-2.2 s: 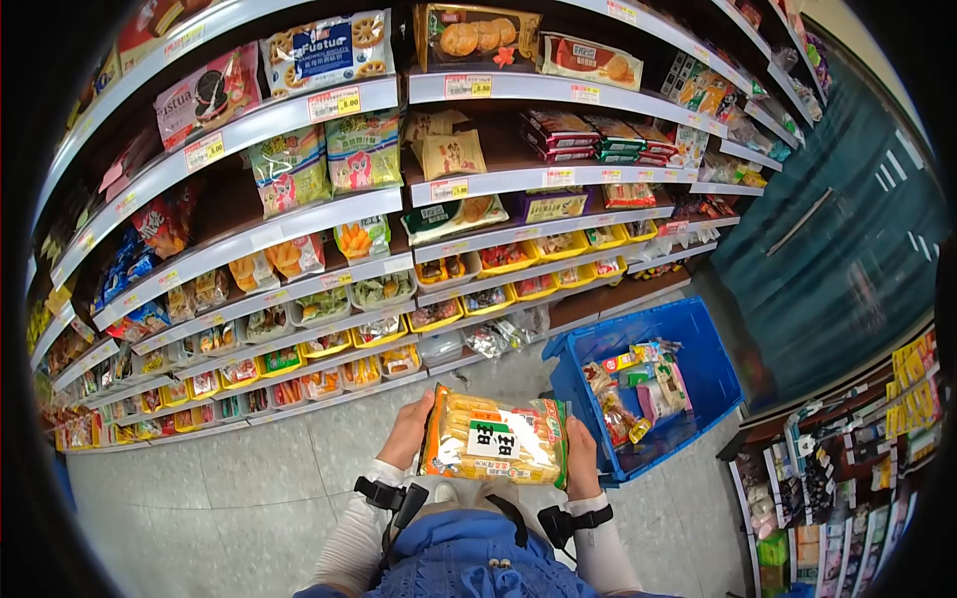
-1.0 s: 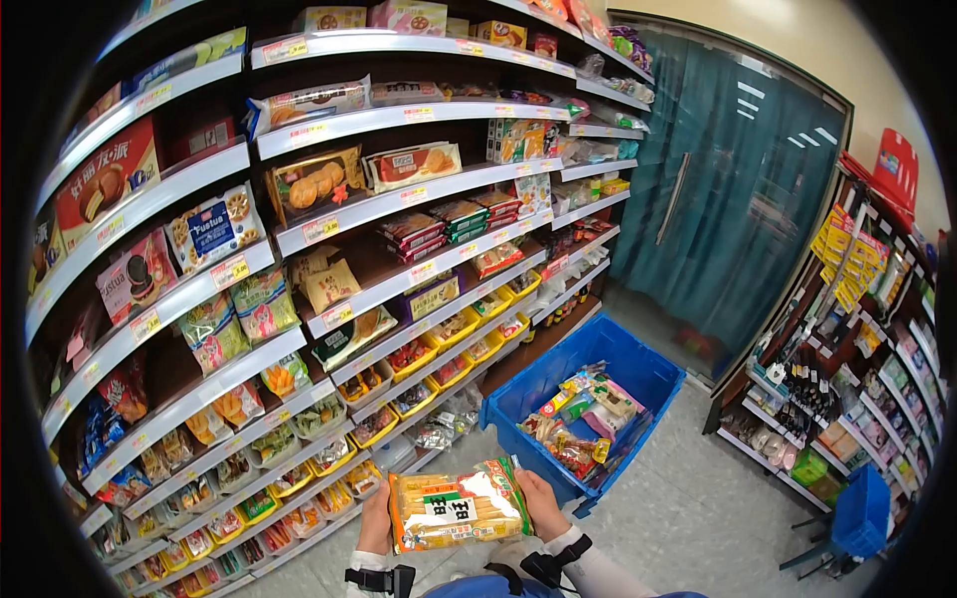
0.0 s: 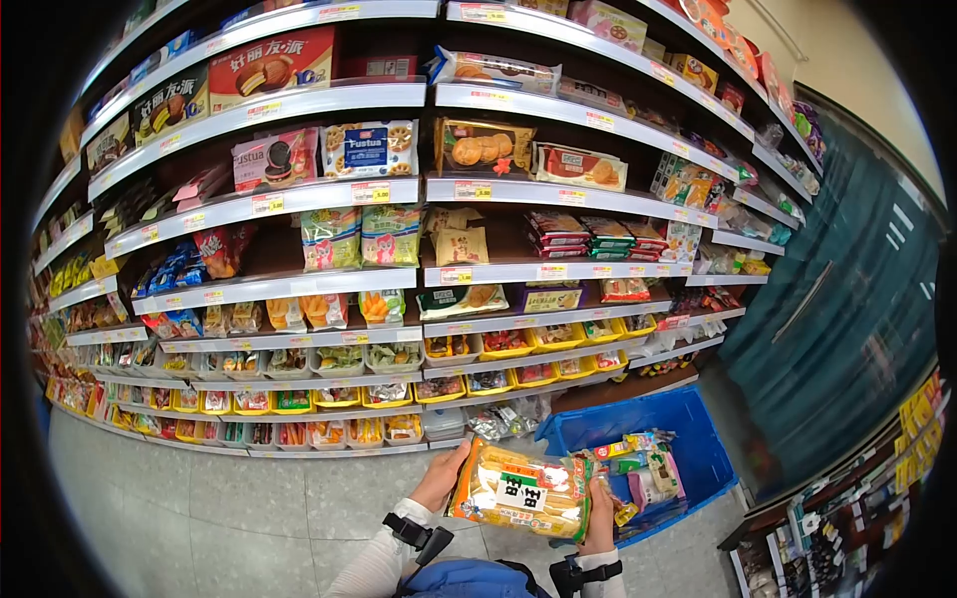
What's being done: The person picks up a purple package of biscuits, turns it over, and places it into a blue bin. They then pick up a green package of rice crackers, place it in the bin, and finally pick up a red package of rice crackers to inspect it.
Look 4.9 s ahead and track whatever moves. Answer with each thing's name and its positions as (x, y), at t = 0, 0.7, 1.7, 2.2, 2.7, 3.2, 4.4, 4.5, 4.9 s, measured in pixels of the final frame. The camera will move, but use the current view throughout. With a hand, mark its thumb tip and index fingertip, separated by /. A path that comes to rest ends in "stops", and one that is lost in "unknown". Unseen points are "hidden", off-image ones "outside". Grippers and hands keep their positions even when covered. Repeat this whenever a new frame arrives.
orange and green rice cracker package: (522, 492) (557, 479) (582, 473) (592, 465) (592, 464) (587, 464) (563, 461) stops
left hand: (464, 443)/(480, 458) (498, 444)/(509, 453) (521, 446)/(534, 447) (525, 445)/(538, 442) (520, 441)/(532, 441) (517, 436)/(531, 437) (499, 434)/(511, 433) (490, 430)/(506, 432) (491, 434)/(502, 434)
right hand: (597, 479)/(579, 477) (629, 469)/(612, 465) (644, 477)/(626, 471) (658, 474)/(640, 462) (656, 478)/(638, 469) (650, 479)/(632, 468) (630, 480)/(616, 474) stops

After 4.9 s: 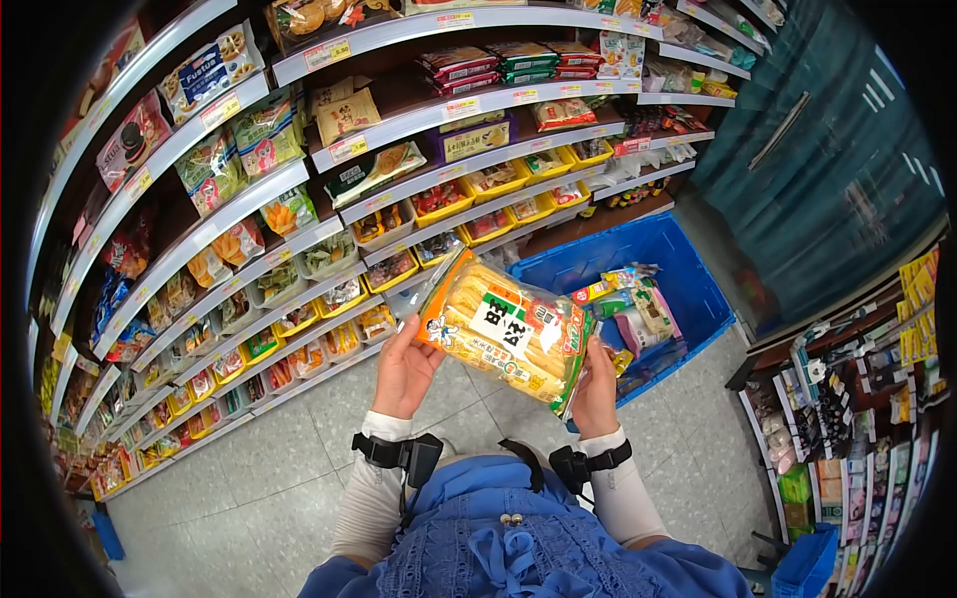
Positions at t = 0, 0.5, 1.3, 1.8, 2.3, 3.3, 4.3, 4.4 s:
orange and green rice cracker package: (502, 330) (499, 328) (490, 333) (500, 342) (496, 351) (512, 356) (518, 350) (518, 351)
left hand: (409, 317)/(425, 312) (408, 316)/(418, 306) (397, 317)/(402, 311) (423, 326)/(431, 314) (420, 322)/(436, 328) (430, 332)/(438, 338) (456, 353)/(454, 317) (453, 354)/(453, 319)
right hand: (595, 340)/(576, 330) (593, 343)/(578, 341) (568, 350)/(559, 345) (580, 352)/(565, 338) (577, 354)/(569, 338) (565, 369)/(564, 342) (588, 348)/(560, 350) (587, 348)/(559, 348)

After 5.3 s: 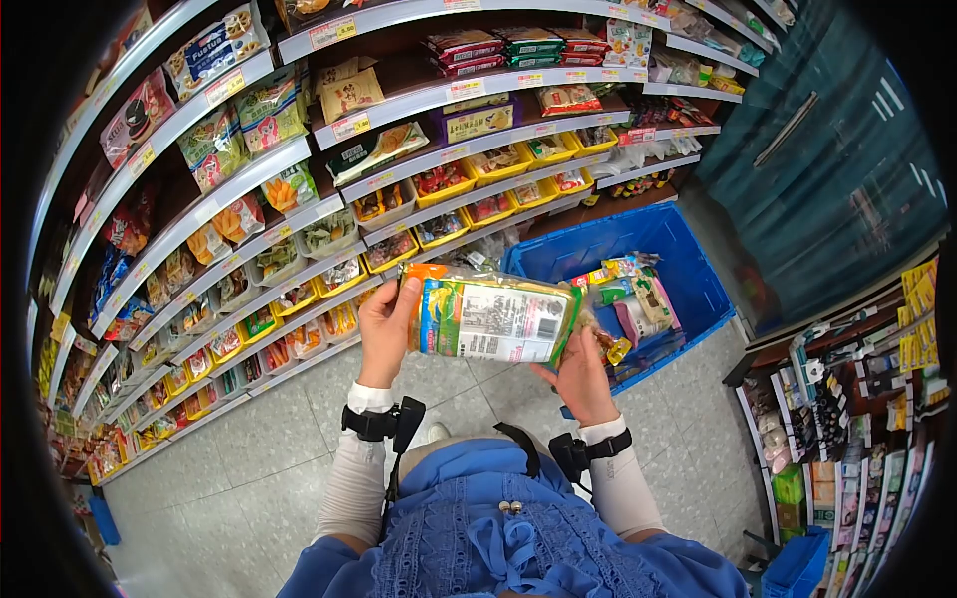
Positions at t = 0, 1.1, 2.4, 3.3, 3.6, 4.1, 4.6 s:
orange and green rice cracker package: (490, 317) (485, 335) (509, 283) (439, 301) (424, 306) (433, 352) (447, 384)
left hand: (413, 284)/(419, 298) (416, 274)/(423, 293) (484, 298)/(478, 279) (359, 289)/(372, 280) (343, 308)/(357, 303) (368, 326)/(378, 330) (385, 357)/(389, 364)
right hand: (592, 327)/(553, 317) (557, 349)/(543, 335) (551, 341)/(537, 318) (507, 332)/(494, 306) (496, 332)/(485, 310) (500, 368)/(488, 350) (509, 393)/(505, 378)

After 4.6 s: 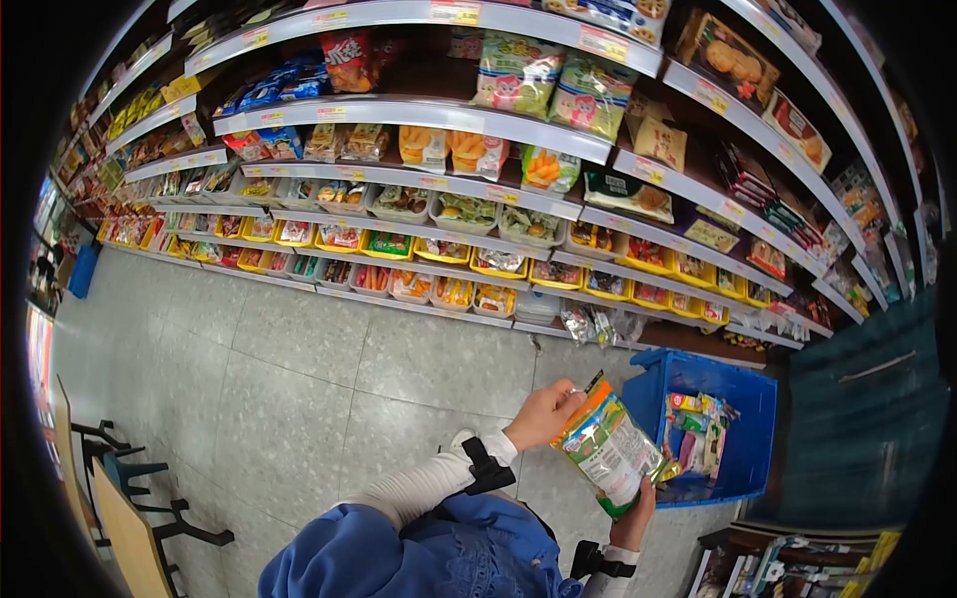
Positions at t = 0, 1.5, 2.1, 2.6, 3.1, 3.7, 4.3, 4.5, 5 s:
orange and green rice cracker package: (610, 447) (670, 594) (741, 527) (741, 489) (768, 506) (793, 494) (827, 483) (823, 489) (819, 463)
left hand: (583, 399)/(574, 403) (701, 558)/(687, 562) (752, 483)/(739, 484) (738, 441)/(733, 447) (769, 469)/(766, 473) (794, 452)/(788, 461) (816, 482)/(806, 479) (825, 484)/(815, 484) (819, 469)/(814, 459)
right hand: (648, 479)/(643, 463) outside (751, 564)/(752, 555) (762, 514)/(758, 505) (785, 515)/(780, 506) (805, 506)/(804, 495) (826, 503)/(833, 492) (815, 510)/(826, 500) (825, 476)/(833, 463)

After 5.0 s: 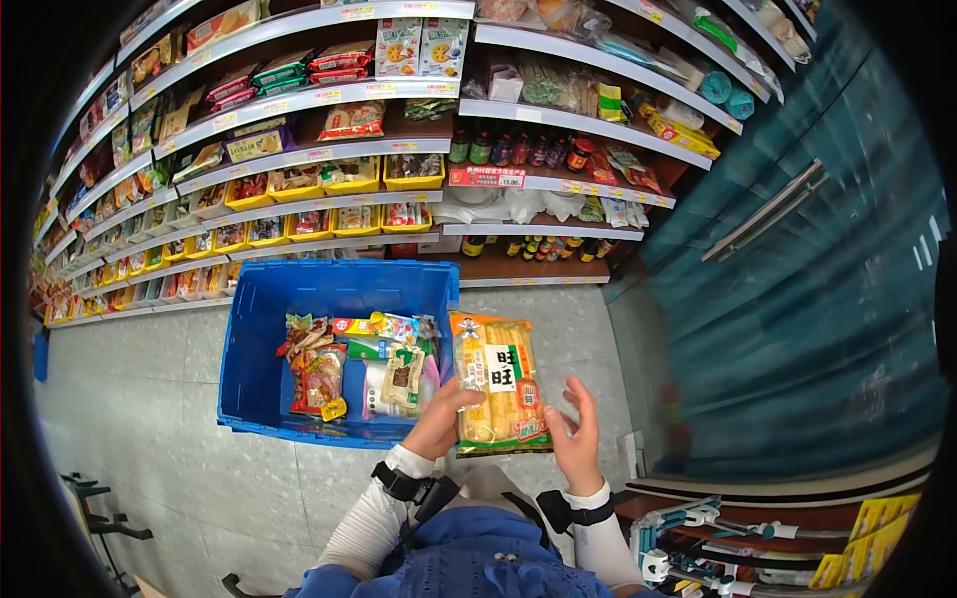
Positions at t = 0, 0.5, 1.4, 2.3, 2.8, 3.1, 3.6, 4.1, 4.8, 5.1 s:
orange and green rice cracker package: (499, 383) (574, 350) (588, 321) (515, 271) (439, 197) (429, 173) (425, 149) (432, 153) (396, 137) (397, 137)
left hand: (482, 394)/(488, 374) (570, 367)/(564, 352) (588, 335)/(579, 323) (518, 286)/(507, 284) (437, 217)/(431, 211) (423, 183)/(422, 183) (415, 163)/(411, 163) (421, 167)/(414, 166) (393, 154)/(385, 152) (393, 154)/(385, 152)
right hand: (545, 415)/(566, 382) (606, 361)/(602, 343) (619, 330)/(611, 316) (548, 282)/(546, 265) (467, 218)/(470, 202) (458, 196)/(459, 186) (453, 178)/(456, 166) (458, 180)/(468, 171) (446, 126)/(444, 121) (440, 121)/(438, 118)

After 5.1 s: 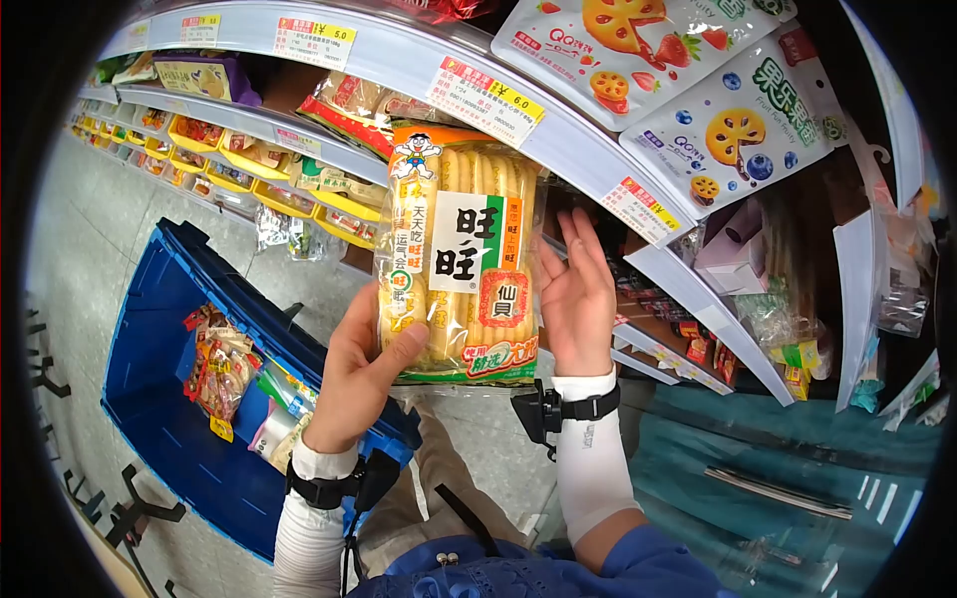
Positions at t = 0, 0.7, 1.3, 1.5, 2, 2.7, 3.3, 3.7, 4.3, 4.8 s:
orange and green rice cracker package: (461, 254) (436, 268) (416, 280) (410, 279) (394, 286) (383, 320) (506, 268) (543, 216) (535, 200) (529, 189)
left hand: (424, 329)/(411, 275) (382, 323)/(382, 270) (372, 334)/(373, 281) (368, 336)/(369, 282) (354, 337)/(358, 286) (354, 364)/(362, 311) (470, 287)/(480, 244) (485, 225)/(472, 187) (479, 198)/(470, 164) (494, 184)/(476, 157)
right hand: (580, 242)/(576, 208) (606, 229)/(579, 201) (598, 219)/(580, 192) (594, 213)/(577, 187) (596, 195)/(580, 183) (555, 223)/(547, 229) (606, 366)/(559, 320) (579, 287)/(595, 248) (564, 250)/(574, 220) (574, 245)/(551, 239)

